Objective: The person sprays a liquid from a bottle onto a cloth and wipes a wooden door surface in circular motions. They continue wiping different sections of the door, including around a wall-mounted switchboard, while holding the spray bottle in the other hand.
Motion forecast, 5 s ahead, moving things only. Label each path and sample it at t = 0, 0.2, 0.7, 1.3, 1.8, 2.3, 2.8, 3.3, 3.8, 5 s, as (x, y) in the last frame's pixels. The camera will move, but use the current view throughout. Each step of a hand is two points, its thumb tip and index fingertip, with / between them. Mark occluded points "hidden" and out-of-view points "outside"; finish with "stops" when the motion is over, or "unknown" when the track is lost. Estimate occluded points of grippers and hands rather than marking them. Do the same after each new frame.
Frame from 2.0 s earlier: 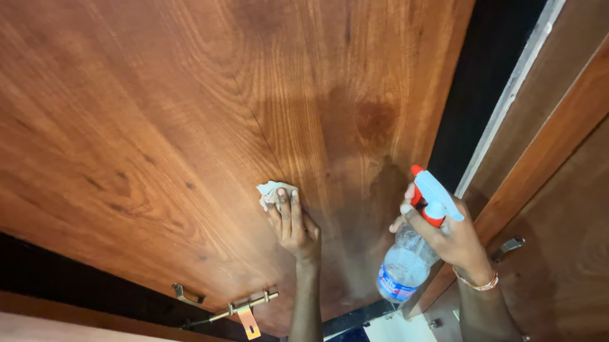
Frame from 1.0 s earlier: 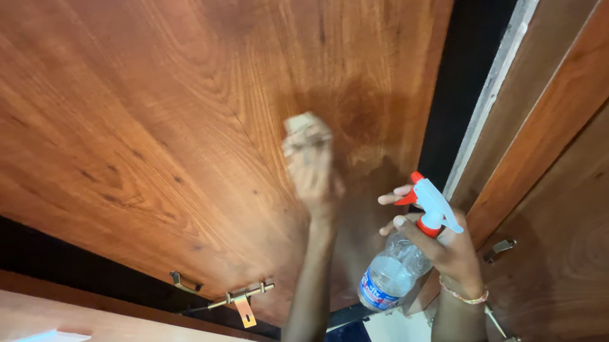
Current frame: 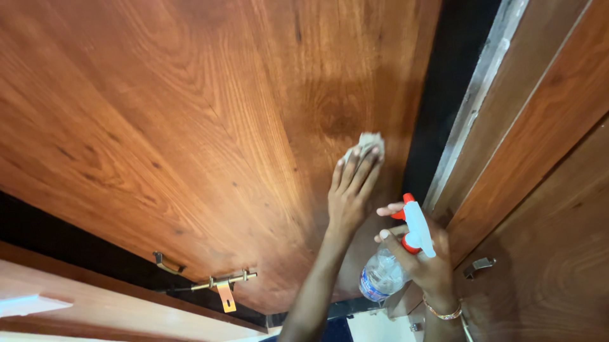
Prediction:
small pale grey cloth: (367, 146) (310, 167) (294, 155) (211, 153) (162, 196) (165, 203) (177, 172) (110, 175) (112, 211) (188, 174)
clear spray bottle with red and white trigger: (393, 259) (390, 254) (340, 241) (276, 249) (245, 256) (208, 262) (204, 267) (212, 269) (223, 273) (217, 280)
left hand: (368, 181)/(379, 158) (326, 193)/(326, 169) (309, 184)/(311, 160) (234, 186)/(226, 161) (190, 217)/(176, 196) (182, 230)/(176, 203) (190, 202)/(187, 179) (143, 210)/(125, 181) (146, 228)/(125, 209) (200, 209)/(196, 188)
right hand: (384, 236)/(392, 208) (381, 231)/(389, 203) (338, 216)/(344, 192) (275, 222)/(279, 197) (246, 230)/(256, 201) (212, 237)/(221, 211) (210, 242)/(217, 217) (214, 241)/(220, 217) (225, 244)/(236, 212) (219, 251)/(225, 223)

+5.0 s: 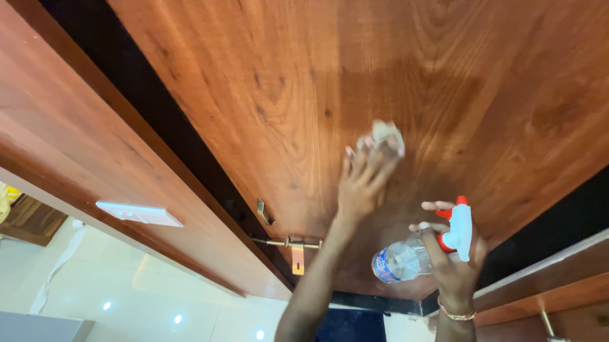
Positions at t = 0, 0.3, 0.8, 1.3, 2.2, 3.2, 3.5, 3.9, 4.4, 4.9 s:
small pale grey cloth: (384, 139) (286, 176) (289, 135) (251, 200) (164, 336) outside (99, 304) (92, 257) (58, 215) (45, 223)
clear spray bottle with red and white trigger: (419, 255) (388, 249) (309, 247) (256, 253) (185, 327) (89, 323) (108, 282) (100, 247) (54, 239) (67, 252)
left hand: (381, 176)/(392, 155) (300, 198)/(299, 176) (292, 166)/(298, 145) (246, 212)/(251, 192) outside/(162, 323) outside/(92, 329) (80, 310)/(101, 290) (74, 262)/(97, 247) (40, 224)/(64, 209) (29, 230)/(52, 215)
right hand: (426, 227)/(443, 202) (398, 221)/(419, 195) (320, 222)/(332, 200) (264, 230)/(275, 209) (172, 319)/(182, 294) (76, 311)/(96, 287) (102, 264)/(115, 251) (94, 235)/(108, 229) (45, 239)/(59, 227) (66, 233)/(81, 229)

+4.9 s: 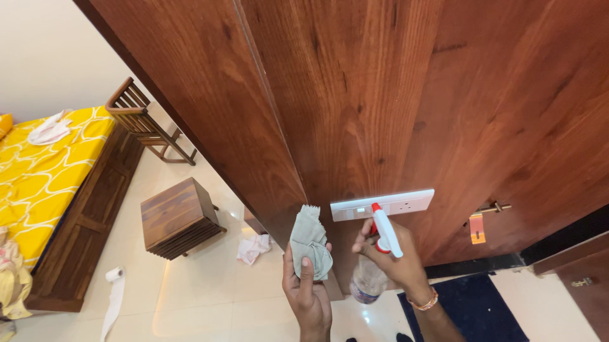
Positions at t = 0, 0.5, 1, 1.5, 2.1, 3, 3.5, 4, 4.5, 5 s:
small pale grey cloth: (309, 243) (324, 243) (339, 238) (339, 235) (330, 225) (358, 143) (300, 137) (328, 157) stops
clear spray bottle with red and white trigger: (374, 266) (404, 253) (409, 255) (401, 267) (399, 273) (415, 232) (417, 245) stops
left hand: (306, 258)/(300, 233) (320, 255)/(315, 231) (336, 250)/(330, 227) (336, 248)/(330, 224) (328, 239)/(322, 216) (387, 162)/(378, 141) (332, 161)/(323, 139) (348, 177)/(346, 155) stops
right hand: (352, 246)/(365, 234) (394, 230)/(408, 214) (386, 241)/(402, 226) (412, 241)/(399, 214) (415, 231)/(398, 216) (409, 212)/(419, 188) (401, 222)/(410, 200) (388, 237)/(398, 212) (388, 237)/(401, 213) (386, 235)/(402, 218)

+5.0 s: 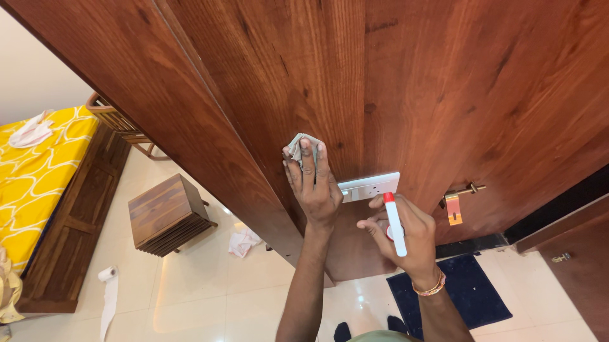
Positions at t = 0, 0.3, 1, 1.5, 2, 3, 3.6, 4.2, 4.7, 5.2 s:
small pale grey cloth: (303, 148) (303, 146) (304, 148) (307, 152) (274, 135) (362, 148) (338, 129) (290, 148) (281, 133) (289, 166)
clear spray bottle with red and white trigger: (391, 229) (390, 233) (395, 232) (393, 237) (383, 245) (394, 246) (395, 245) (403, 244) (398, 237) (399, 232)
left hand: (323, 165)/(320, 144) (324, 166)/(321, 145) (323, 167)/(320, 146) (328, 170)/(325, 150) (305, 158)/(295, 136) (370, 175)/(377, 151) (357, 158)/(354, 133) (321, 169)/(304, 148) (320, 154)/(300, 130) (313, 180)/(297, 161)
right hand: (361, 223)/(376, 206) (362, 219)/(381, 209) (361, 224)/(389, 202) (356, 237)/(378, 220) (371, 231)/(383, 193) (381, 224)/(393, 192) (380, 221)/(391, 190) (390, 217)/(400, 190) (388, 208)/(395, 180) (386, 199)/(394, 172)

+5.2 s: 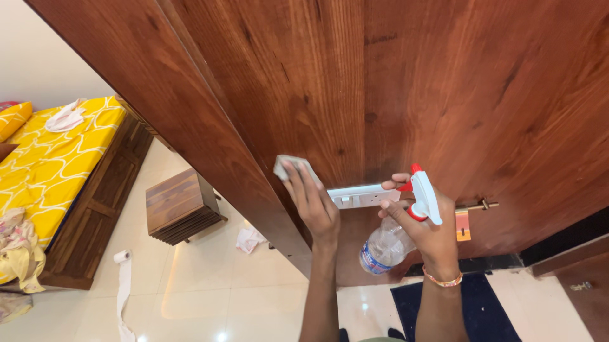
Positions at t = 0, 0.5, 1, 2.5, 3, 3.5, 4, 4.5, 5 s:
small pale grey cloth: (294, 168) (324, 174) (333, 159) (356, 141) (345, 163) (383, 168) (426, 145) (397, 120) (358, 139)
clear spray bottle with red and white trigger: (395, 238) (392, 237) (372, 233) (286, 206) (293, 201) (304, 221) (307, 223) stops
left hand: (316, 183)/(302, 163) (338, 185)/(338, 165) (341, 172)/(344, 163) (311, 215)/(261, 181) (315, 212)/(269, 180) (322, 231)/(286, 195) (328, 233)/(291, 200) (334, 237)/(292, 203) (335, 237)/(294, 203)
right hand: (384, 205)/(395, 180) (380, 208)/(390, 183) (356, 210)/(365, 186) (358, 169)/(351, 147) (344, 180)/(341, 166) (375, 173)/(380, 158) (413, 157)/(426, 136) (399, 146)/(393, 116) (364, 157)/(352, 137)

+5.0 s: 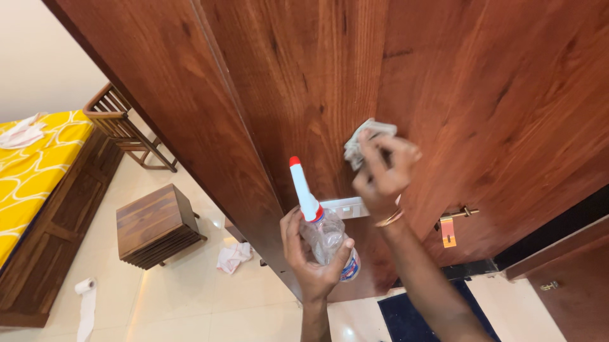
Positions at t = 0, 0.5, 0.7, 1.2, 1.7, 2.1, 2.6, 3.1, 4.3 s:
small pale grey cloth: (367, 141) (351, 168) (386, 116) (367, 162) (428, 163) (491, 120) (438, 151) (389, 162) (271, 172)
clear spray bottle with red and white trigger: (323, 229) (321, 226) (321, 230) (328, 224) (343, 220) (353, 219) (352, 218) (321, 235) (260, 269)
left hand: (350, 239)/(306, 206) (348, 236)/(305, 204) (349, 237)/(305, 206) (353, 232)/(311, 201) (368, 230)/(329, 196) (375, 229)/(337, 195) (376, 228)/(336, 197) (346, 243)/(304, 215) (283, 283)/(245, 242)
right hand: (372, 159)/(364, 138) (352, 189)/(344, 164) (383, 145)/(376, 122) (372, 179)/(364, 158) (429, 171)/(427, 151) (484, 142)/(490, 112) (440, 166)/(438, 146) (395, 178)/(384, 161) (275, 182)/(263, 175)

